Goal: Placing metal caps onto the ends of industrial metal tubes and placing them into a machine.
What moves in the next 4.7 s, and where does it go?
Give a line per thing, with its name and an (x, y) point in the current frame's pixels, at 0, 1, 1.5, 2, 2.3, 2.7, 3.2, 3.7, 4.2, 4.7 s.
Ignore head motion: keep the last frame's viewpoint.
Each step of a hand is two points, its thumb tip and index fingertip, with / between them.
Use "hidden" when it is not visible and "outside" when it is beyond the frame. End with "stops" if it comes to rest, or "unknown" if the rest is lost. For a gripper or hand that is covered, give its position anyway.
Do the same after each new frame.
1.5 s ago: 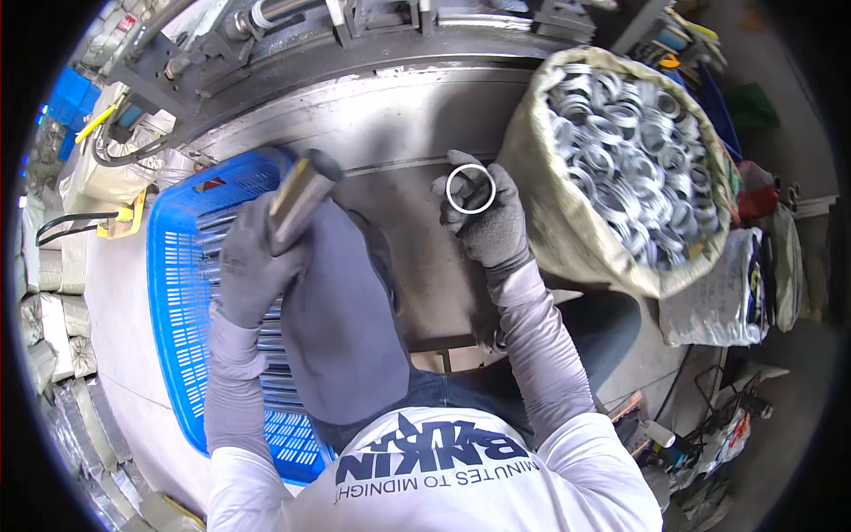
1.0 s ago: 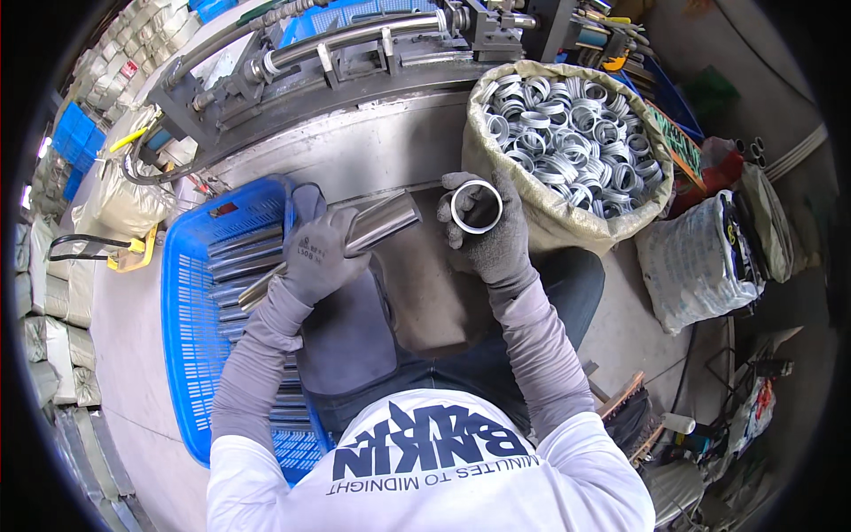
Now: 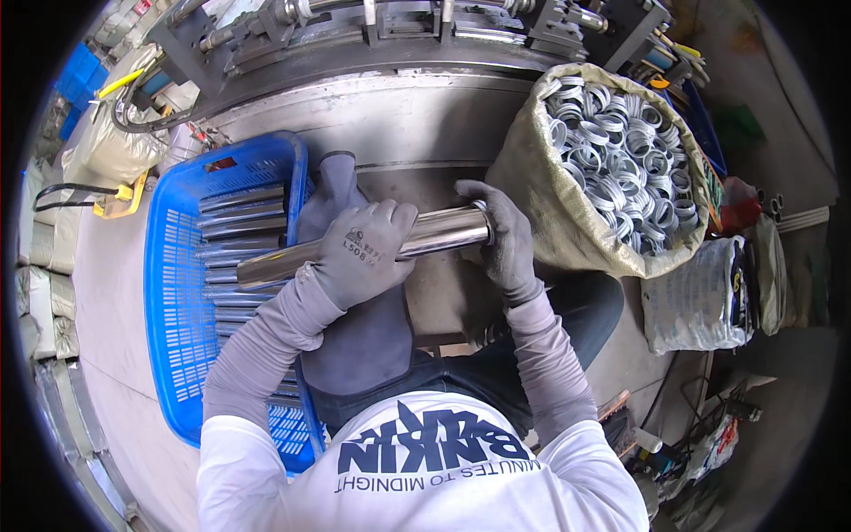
shiny steel tube: (366, 246) (360, 167) (387, 227) (380, 228) (391, 232) (384, 231) (382, 230) (371, 246) (369, 218) (386, 22)
silver threaded ring cap: (485, 222) (527, 221) (264, 269) (260, 269) (262, 264) (258, 262) (254, 264) (244, 265) (233, 249) (250, 60)
silver threaded ring cap: hidden hidden (627, 188) (583, 193) (512, 213) (505, 210) (495, 210) (497, 243) (504, 207) (528, 20)
silver threaded ring cap: hidden hidden hidden hidden hidden hidden hidden hidden (553, 213) (515, 236)
left hand: (409, 252)/(404, 222) (293, 180)/(321, 143) (389, 245)/(389, 200) (384, 244)/(382, 205) (395, 248)/(392, 212) (395, 245)/(388, 216) (385, 257)/(389, 207) (379, 269)/(384, 225) (373, 244)/(382, 194) (401, 45)/(410, 1)
right hand: (489, 202)/(465, 197) (535, 196)/(507, 193) (621, 187)/(631, 175) (571, 215)/(599, 185) (510, 212)/(499, 183) (517, 195)/(489, 181) (503, 194)/(503, 172) (598, 161)/(610, 137) (570, 208)/(552, 201) (530, 229)/(503, 211)

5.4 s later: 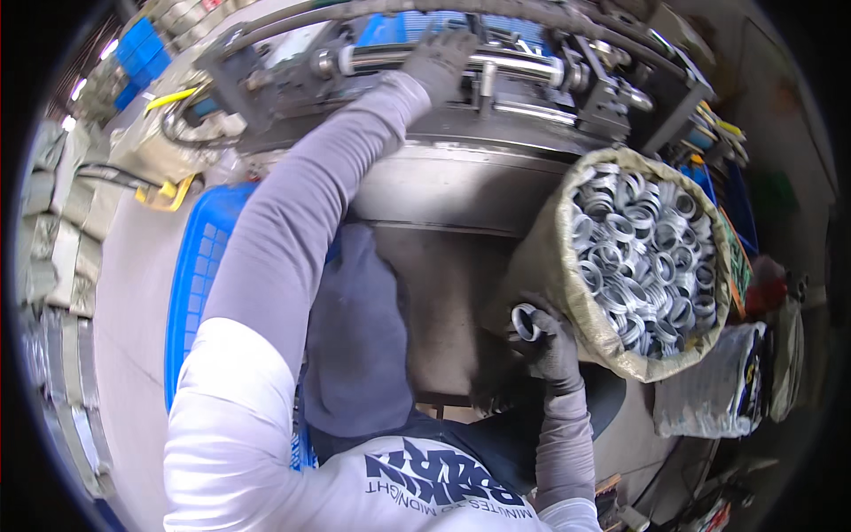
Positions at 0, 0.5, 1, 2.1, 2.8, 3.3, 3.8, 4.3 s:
shiny steel tube: hidden hidden (279, 332) (288, 327) (339, 324) (367, 323) (377, 318) (312, 207)
silver threaded ring cap: (527, 322) (532, 313) (492, 314) (494, 333) (483, 332) (476, 338) (480, 325) (423, 308)
left hand: (458, 70)/(475, 37) (267, 349)/(267, 331) (305, 342)/(298, 325) (328, 304)/(328, 274) (399, 351)/(408, 320) (435, 351)/(434, 323) (433, 359)/(446, 318) (312, 208)/(332, 172)
right hand: (538, 313)/(521, 298) (542, 316)/(547, 281) (543, 288)/(505, 287) (506, 314)/(480, 312) (494, 320)/(473, 305) (484, 323)/(468, 312) (494, 311)/(485, 301) (618, 242)/(632, 222)

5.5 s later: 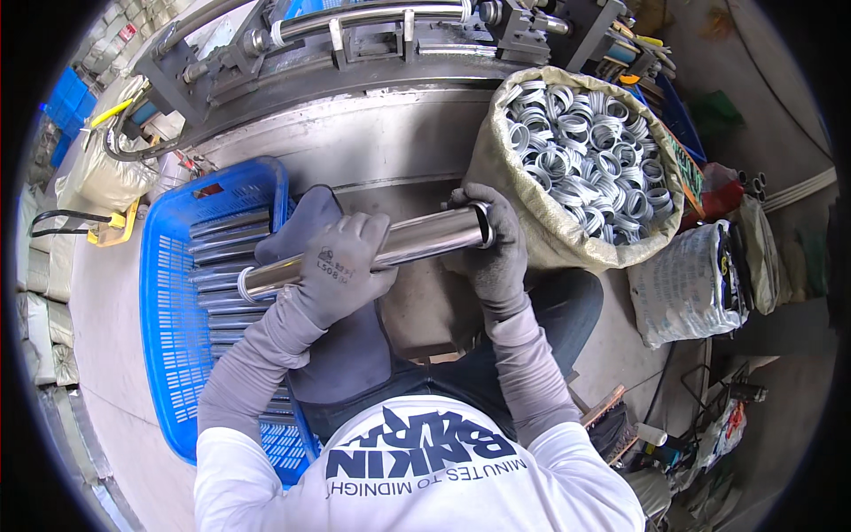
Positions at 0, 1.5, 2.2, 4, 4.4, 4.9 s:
shiny steel tube: (366, 249) outside (346, 20) stops
shiny steel tube: hidden hidden hidden (315, 284) (348, 256) (347, 256)
silver threaded ring cap: (247, 285) (267, 31) stops
silver threaded ring cap: (483, 225) (477, 3) (461, 10) hidden hidden hidden
silver threaded ring cap: hidden hidden hidden (456, 224) (462, 242) (455, 245)
left hand: (386, 265)/(383, 225) (382, 12)/outside (221, 267)/(216, 249) (349, 292)/(347, 260) (381, 272)/(383, 234) (390, 273)/(388, 239)
right hand: (488, 211)/(466, 191) (594, 202)/(601, 202) (602, 189)/(611, 180) (470, 208)/(451, 205) (479, 227)/(447, 213) (462, 224)/(451, 221)

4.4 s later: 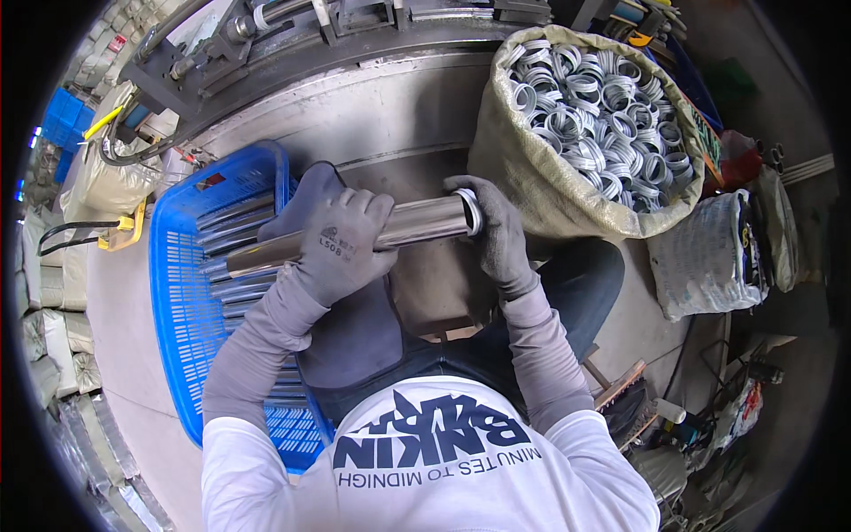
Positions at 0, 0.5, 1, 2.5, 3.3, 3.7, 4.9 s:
shiny steel tube: (351, 234) (349, 233) (369, 191) (367, 237) (366, 233) (352, 222) outside
silver threaded ring cap: (469, 213) (461, 214) (523, 201) (244, 268) (247, 265) (229, 262) (246, 29)
silver threaded ring cap: hidden hidden hidden (489, 212) (476, 209) (471, 197) outside
left hand: (387, 248)/(386, 208) (396, 248)/(392, 213) (392, 284)/(387, 254) (381, 253)/(376, 214) (377, 250)/(378, 203) (345, 250)/(346, 201) (351, 6)/outside
right hand: (487, 195)/(453, 182) (469, 193)/(457, 191) (520, 186)/(510, 171) (475, 205)/(467, 185) (480, 190)/(468, 181) (592, 163)/(599, 150) (469, 238)/(460, 212)

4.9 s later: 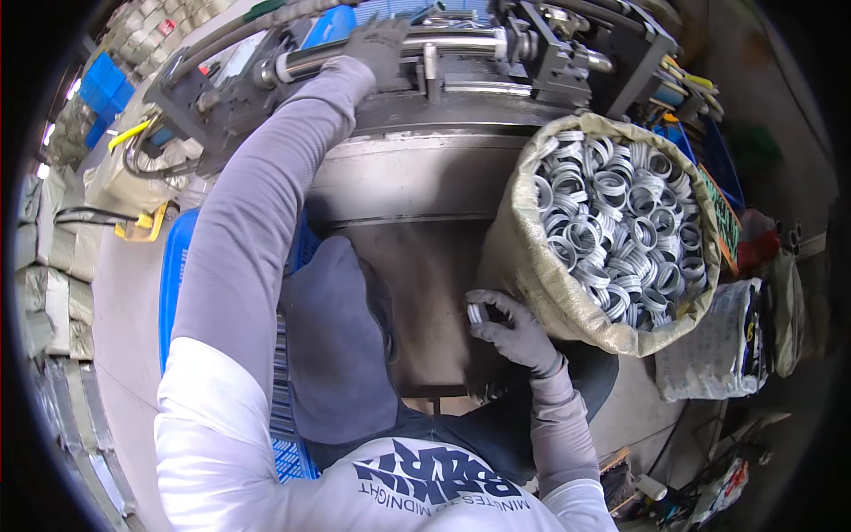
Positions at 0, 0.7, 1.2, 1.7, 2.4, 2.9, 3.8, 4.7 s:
shiny steel tube: hidden (261, 291) (260, 255) (348, 327) (356, 322) (256, 260) (386, 321) (389, 323)
silver threaded ring cap: (476, 315) (508, 297) (470, 287) (464, 320) (466, 315) (424, 323) (262, 326) (264, 326)
left hand: (393, 60)/(407, 23) (274, 289)/(275, 280) (267, 268)/(256, 238) (397, 342)/(405, 299) (412, 338)/(426, 303) (279, 246)/(253, 214) (391, 337)/(399, 293) (394, 336)/(402, 292)
right hand: (474, 331)/(470, 302) (515, 293)/(510, 275) (488, 266)/(460, 258) (468, 304)/(450, 293) (477, 295)/(460, 287) (579, 238)/(606, 211) (515, 308)/(503, 283) (493, 316)/(500, 281)

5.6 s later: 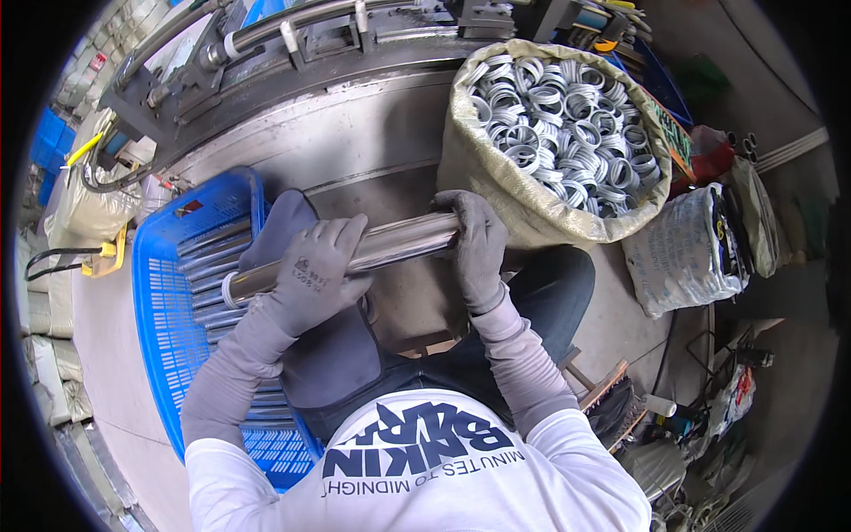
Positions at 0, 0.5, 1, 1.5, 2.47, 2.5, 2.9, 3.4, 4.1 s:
shiny steel tube: (346, 254) (331, 254) (314, 110) outside (304, 17) stops
shiny steel tube: hidden hidden hidden hidden (233, 251) (233, 252) (218, 210) (325, 271) (321, 267)
silver threaded ring cap: (230, 290) (218, 299) (187, 170) (231, 45) hidden hidden hidden (233, 45) (233, 45)
silver threaded ring cap: (459, 226) (440, 218) (450, 84) outside outside outside hidden hidden hidden
silver threaded ring cap: hidden (522, 158) (567, 167) (447, 243) (450, 226) (446, 226) (420, 213) (439, 241) (422, 242)
left hand: (360, 273)/(360, 221) (328, 278)/(325, 232) (317, 136)/(322, 88) (329, 14)/outside (244, 246)/(241, 233) (247, 244)/(244, 232) (220, 225)/(208, 195) (375, 275)/(369, 240) (380, 274)/(380, 225)
right hand: (462, 200)/(444, 196) (530, 175)/(519, 140) (571, 183)/(562, 140) (452, 255)/(441, 216) (455, 222)/(448, 204) (453, 221)/(445, 203) (432, 190)/(402, 187) (435, 221)/(415, 217) (425, 219)/(411, 217)

